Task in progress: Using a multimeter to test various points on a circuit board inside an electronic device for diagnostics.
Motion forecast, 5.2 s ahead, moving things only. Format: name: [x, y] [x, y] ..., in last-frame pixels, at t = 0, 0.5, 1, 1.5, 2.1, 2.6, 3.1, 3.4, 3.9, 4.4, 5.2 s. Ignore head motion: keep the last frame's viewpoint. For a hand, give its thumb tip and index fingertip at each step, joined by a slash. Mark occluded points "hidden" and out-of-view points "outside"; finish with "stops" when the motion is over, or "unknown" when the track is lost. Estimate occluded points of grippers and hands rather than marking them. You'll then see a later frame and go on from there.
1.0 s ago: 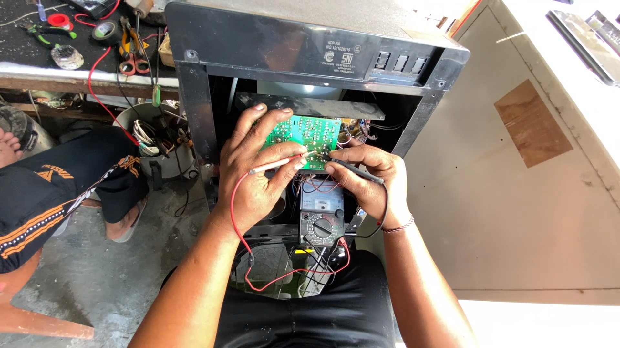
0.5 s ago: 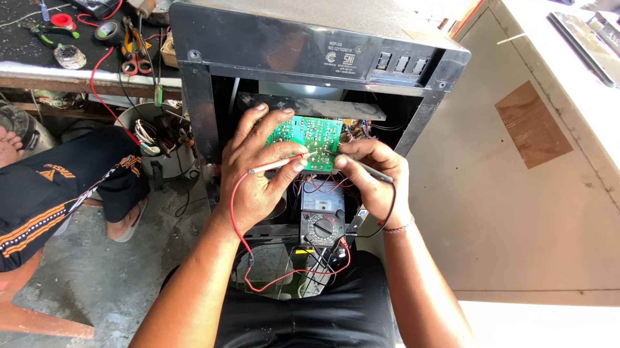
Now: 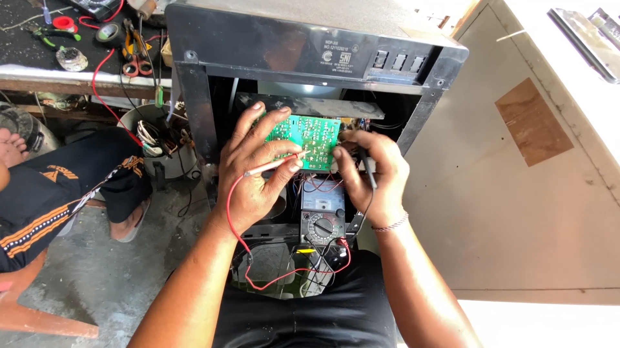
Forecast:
red multimeter probe: [274, 164] [261, 179] [252, 175] [217, 153] [250, 144] stops
black multimeter probe: [367, 167] [355, 169] [357, 171] [357, 170] [357, 169] [359, 167] [362, 179] [344, 178] [330, 178] [328, 171] [324, 172]
left hand: [298, 157]/[296, 151] [288, 159]/[289, 170] [256, 154]/[294, 129] [228, 141]/[239, 125] [292, 173]/[261, 126] [299, 168]/[263, 117] [304, 166]/[266, 119] stops
right hand: [338, 150]/[346, 138] [331, 156]/[338, 148] [333, 156]/[336, 148] [333, 155]/[335, 147] [332, 155]/[338, 147] [333, 153]/[340, 140] [335, 166]/[344, 157] [319, 172]/[325, 159] [306, 166]/[312, 156] [304, 161]/[310, 150] [302, 161]/[305, 145]

